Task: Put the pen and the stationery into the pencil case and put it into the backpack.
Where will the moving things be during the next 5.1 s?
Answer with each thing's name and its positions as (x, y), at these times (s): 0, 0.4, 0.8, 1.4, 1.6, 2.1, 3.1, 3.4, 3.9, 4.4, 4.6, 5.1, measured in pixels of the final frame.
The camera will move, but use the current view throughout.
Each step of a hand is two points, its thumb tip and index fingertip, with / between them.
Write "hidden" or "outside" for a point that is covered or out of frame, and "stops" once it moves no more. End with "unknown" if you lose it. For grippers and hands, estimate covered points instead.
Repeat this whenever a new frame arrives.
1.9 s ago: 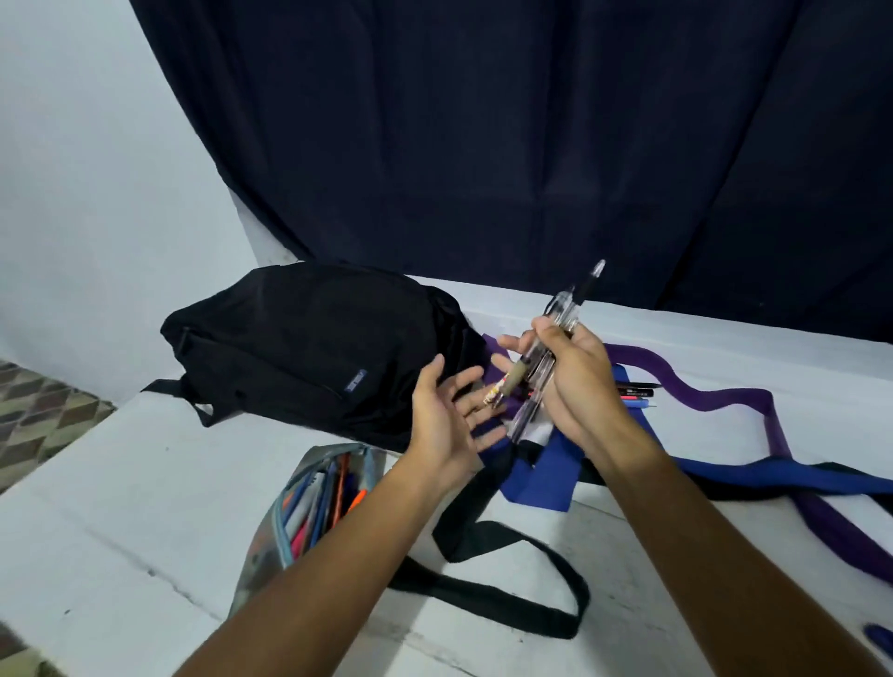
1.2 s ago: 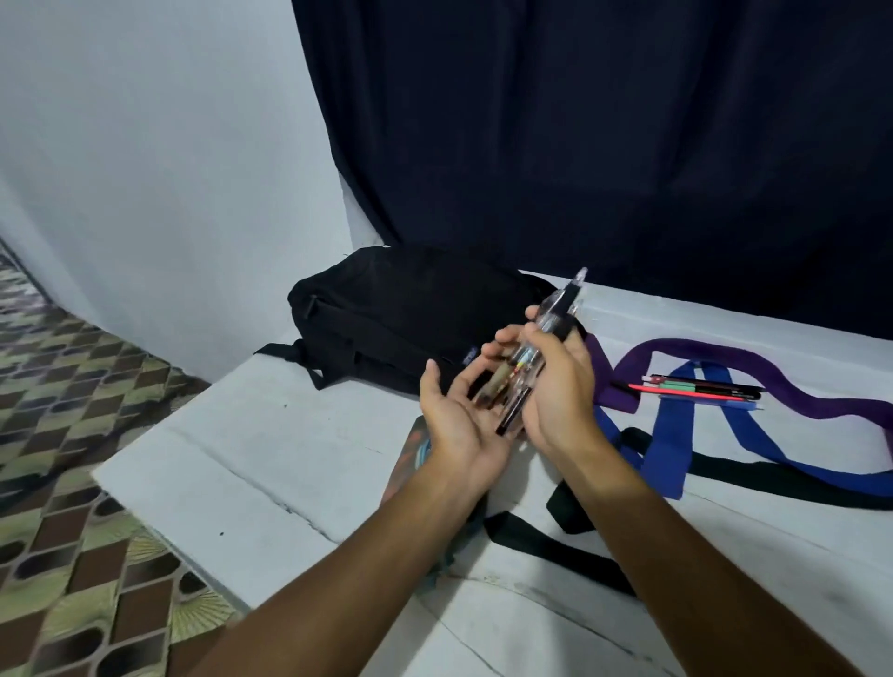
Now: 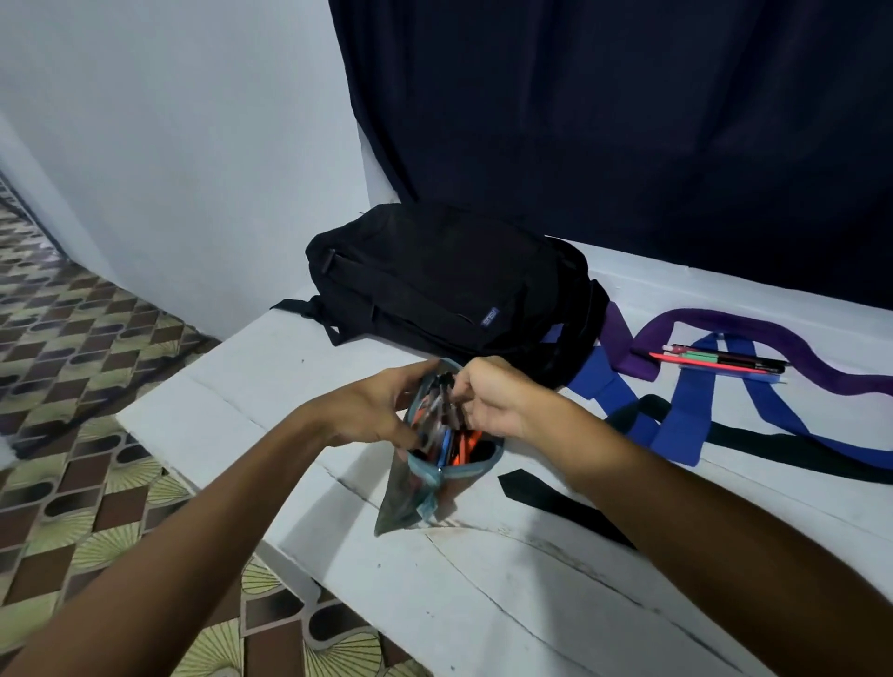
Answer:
translucent mesh pencil case with blue zipper: (435, 454) (433, 457) (430, 458) (428, 408) stops
red pencil and pink pen: (705, 363) (705, 363) (705, 363) (705, 363) (705, 363) (666, 374) (641, 342) (616, 301) (611, 312) (658, 357) (659, 366) (684, 340)
green-capped marker and blue pen: (731, 363) (731, 363) (731, 363) (731, 363) (731, 363) (728, 364) (803, 367) (859, 319) (727, 361) (777, 338) (782, 343) (823, 327)
thin black pencil: (731, 353) (731, 353) (731, 353) (731, 353) (731, 353) (731, 353) (731, 353) (731, 353) (714, 345) (761, 327) (764, 329) (810, 309)
left hand: (417, 457)/(461, 379) (418, 451)/(458, 375) (430, 454)/(463, 377) (667, 379)/(671, 357) (691, 358)/(700, 358) (664, 365)/(674, 365) (682, 358)/(689, 350) (679, 293)/(686, 298) (664, 281)/(675, 275) (717, 348)/(695, 283) (717, 356)/(700, 290) (679, 302)/(700, 338)
right hand: (457, 400)/(444, 392) (446, 421)/(434, 404) (471, 425)/(454, 416) (738, 385)/(730, 380) (808, 381)/(786, 384) (761, 409)/(751, 396) (808, 371)/(800, 372) (836, 328)/(843, 324) (739, 357)/(733, 346) (724, 309)/(721, 326) (721, 322)/(728, 333) (768, 296)/(769, 311)

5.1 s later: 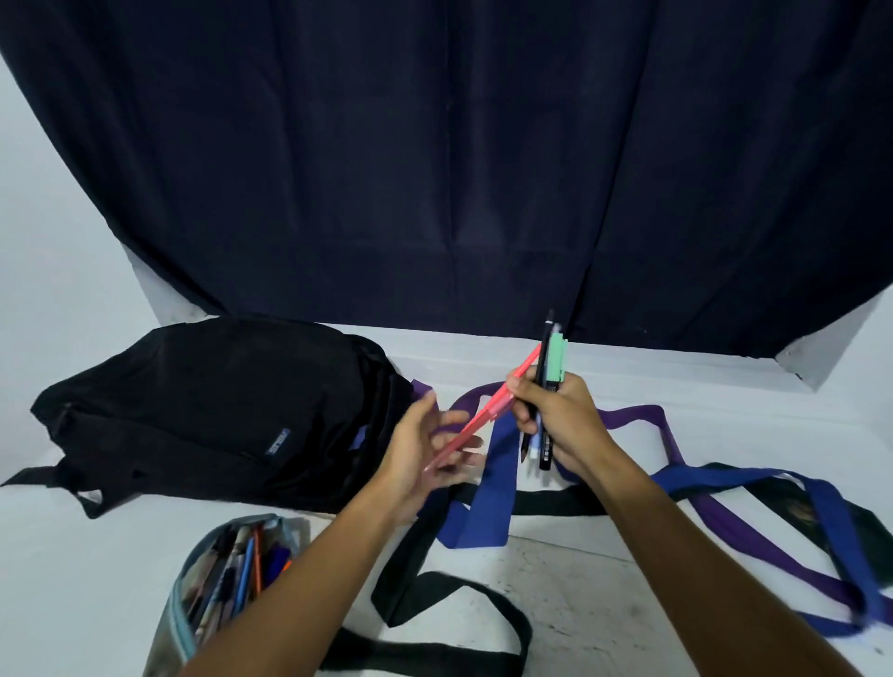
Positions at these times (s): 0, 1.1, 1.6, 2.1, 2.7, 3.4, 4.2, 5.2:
translucent mesh pencil case with blue zipper: (223, 586) (223, 586) (227, 643) (217, 638) (223, 636) (218, 649) (226, 638) (239, 625)
red pencil and pink pen: (484, 412) (418, 439) (265, 654) (175, 625) (163, 632) (162, 636) (136, 633) (176, 614)
green-capped marker and blue pen: (548, 399) (441, 459) (301, 639) (206, 612) (166, 603) (157, 610) (100, 668) outside
thin black pencil: (537, 384) (447, 441) (303, 616) hidden hidden (261, 652) (277, 622) hidden
left hand: (441, 396)/(473, 422) (347, 425)/(360, 426) (219, 646)/(220, 543) outside/(207, 539) outside/(204, 547) outside/(220, 543) outside/(214, 557) outside
right hand: (506, 378)/(511, 390) (410, 427)/(407, 418) (284, 645)/(260, 640) (212, 575)/(185, 592) (216, 589)/(206, 569) (206, 599)/(201, 563) (280, 597)/(285, 589) (281, 531)/(249, 540)

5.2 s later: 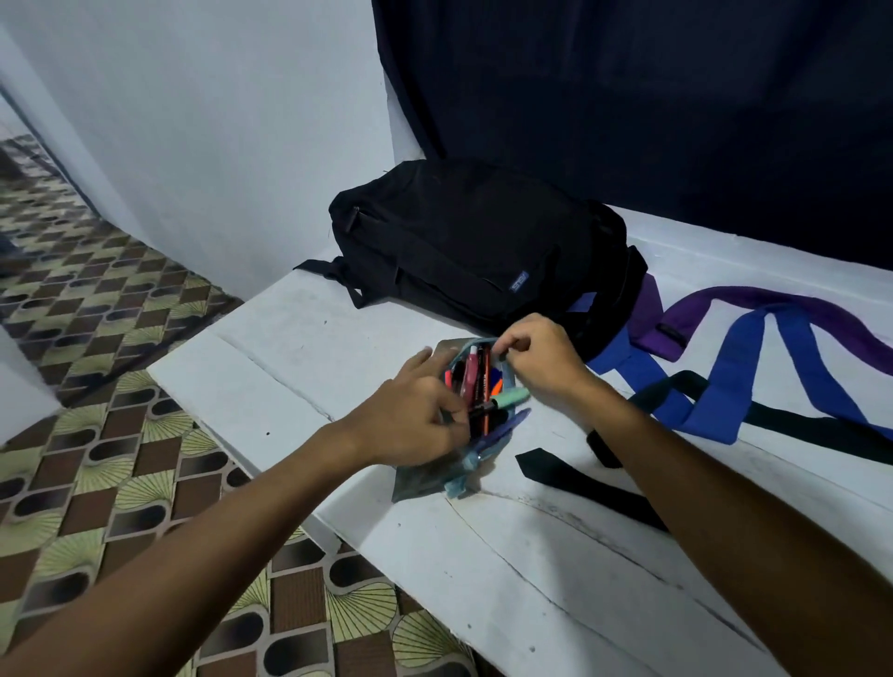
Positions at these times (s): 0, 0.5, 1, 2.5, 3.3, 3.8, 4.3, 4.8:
translucent mesh pencil case with blue zipper: (463, 419) (476, 407) (466, 403) (469, 394) (456, 406) (467, 410) (464, 404) (464, 412)
red pencil and pink pen: (476, 380) (478, 393) (473, 391) (475, 384) (459, 395) (450, 404) (485, 379) (496, 394)
green-capped marker and blue pen: (497, 416) (525, 462) (525, 462) (529, 520) (488, 420) (468, 387) (465, 405) (451, 416)
left hand: (470, 433)/(472, 442) (490, 483)/(481, 468) (402, 422)/(411, 423) (433, 388)/(429, 356) (442, 405)/(447, 358) (438, 411)/(445, 350) (419, 402)/(420, 401) (383, 397)/(385, 359)
right hand: (518, 357)/(493, 355) (524, 357)/(488, 351) (538, 348)/(555, 362) (530, 522)/(527, 505) (508, 436)/(515, 417) (475, 406)/(470, 380) (556, 367)/(522, 371) (559, 413)/(556, 396)

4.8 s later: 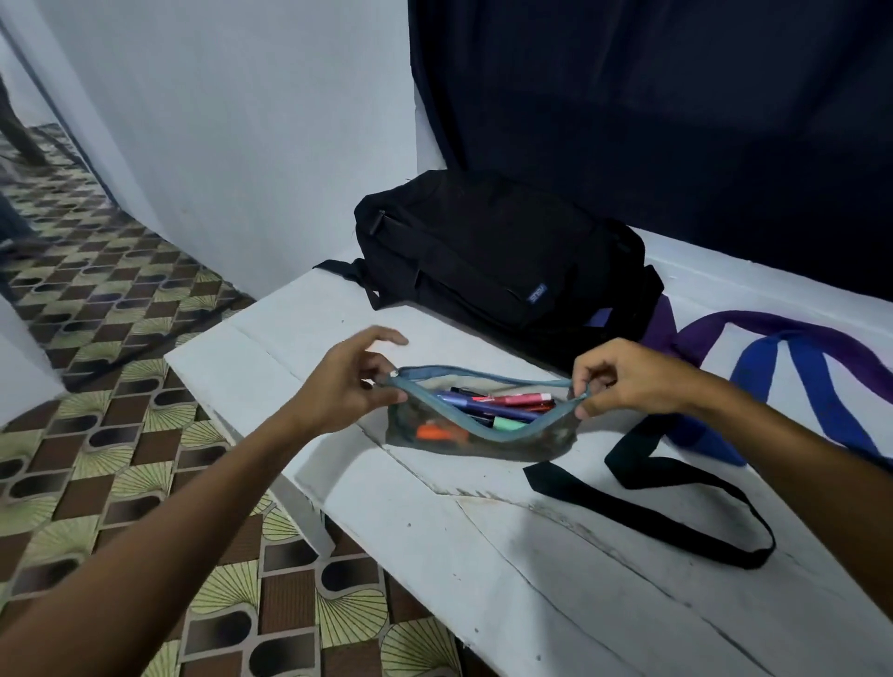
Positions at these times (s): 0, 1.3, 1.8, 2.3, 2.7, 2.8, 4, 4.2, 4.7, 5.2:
translucent mesh pencil case with blue zipper: (481, 416) (486, 418) (474, 411) (466, 404) (449, 394) (453, 394) (430, 301) (415, 261) (471, 242) (438, 248)
black backpack: (505, 262) (505, 262) (505, 262) (505, 262) (505, 262) (505, 262) (505, 262) (505, 262) (470, 258) (458, 238)
left hand: (401, 397)/(407, 359) (407, 352)/(418, 351) (405, 340)/(411, 347) (394, 336)/(402, 336) (372, 330)/(378, 334) (373, 331)/(380, 336) (417, 230)/(450, 219) (443, 164)/(453, 162) (438, 230)/(444, 227) (437, 156)/(437, 162)
right hand: (575, 423)/(574, 407) (388, 293)/(404, 339) (398, 309)/(435, 358) (441, 330)/(473, 382) (496, 323)/(533, 379) (500, 333)/(537, 377) (434, 295)/(433, 231) (418, 266)/(435, 216) (465, 253)/(495, 203) (426, 258)/(455, 203)

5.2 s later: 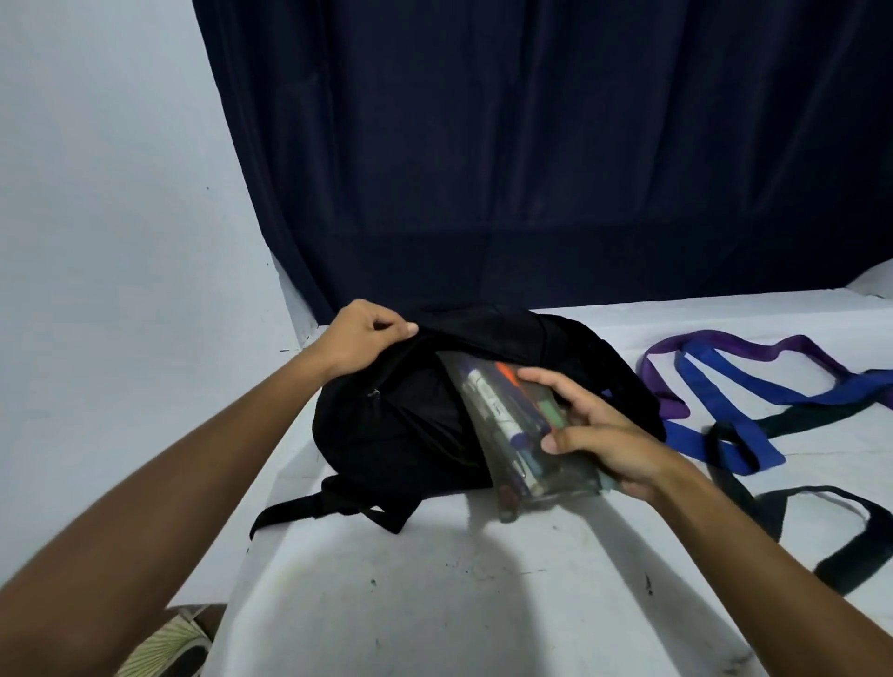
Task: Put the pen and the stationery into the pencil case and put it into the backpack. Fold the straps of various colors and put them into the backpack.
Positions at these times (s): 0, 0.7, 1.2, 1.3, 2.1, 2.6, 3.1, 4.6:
translucent mesh pencil case with blue zipper: (519, 430) (493, 416) (426, 355) (420, 349) (390, 346) (402, 385) stops
black backpack: (453, 398) (460, 399) (466, 387) (465, 380) (455, 374) (468, 387) (480, 396) (480, 396)
dark green necktie: (760, 505) (760, 505) (760, 505) (760, 505) (760, 505) (760, 505) (760, 505) (873, 401)
left hand: (416, 328)/(420, 334) (443, 333)/(441, 327) (427, 270)/(411, 287) (416, 260)/(400, 276) (399, 258)/(387, 272) (432, 307)/(416, 304) (816, 524)/(790, 490) (882, 335)/(880, 304)
right hand: (542, 453)/(515, 375) (493, 415)/(484, 356) (402, 357)/(426, 312) (402, 355)/(419, 308) (361, 366)/(380, 322) (449, 427)/(424, 404) (829, 493)/(813, 461) outside

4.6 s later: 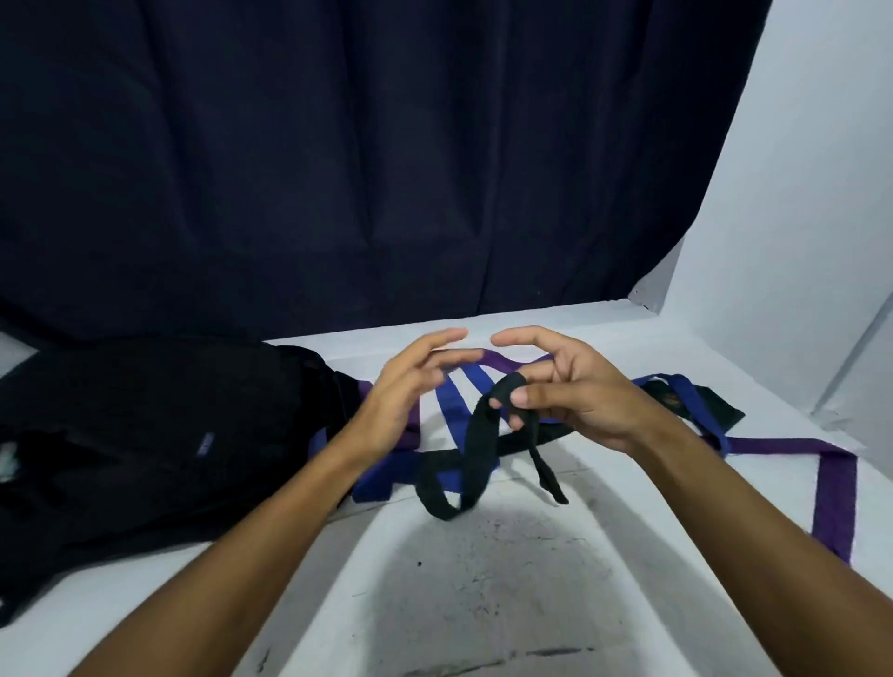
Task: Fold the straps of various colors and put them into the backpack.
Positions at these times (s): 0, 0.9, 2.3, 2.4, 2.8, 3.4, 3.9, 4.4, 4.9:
dark green necktie: (481, 440) (455, 403) (554, 329) (588, 355) (579, 379) (551, 320) (550, 344) (558, 351) (552, 351)
left hand: (447, 379)/(471, 343) (394, 367)/(419, 354) (437, 303)/(449, 299) (498, 332)/(508, 303) (585, 393)/(583, 383) (522, 425)/(502, 421) (554, 274)/(563, 264) (558, 299)/(567, 303) (569, 326)/(566, 329)
right hand: (508, 400)/(491, 347) (519, 425)/(531, 408) (678, 269)/(680, 223) (654, 270)/(643, 221) (670, 229)/(661, 172) (719, 77)/(745, 26) (587, 265)/(587, 219) (584, 256)/(610, 207) (579, 254)/(607, 204)

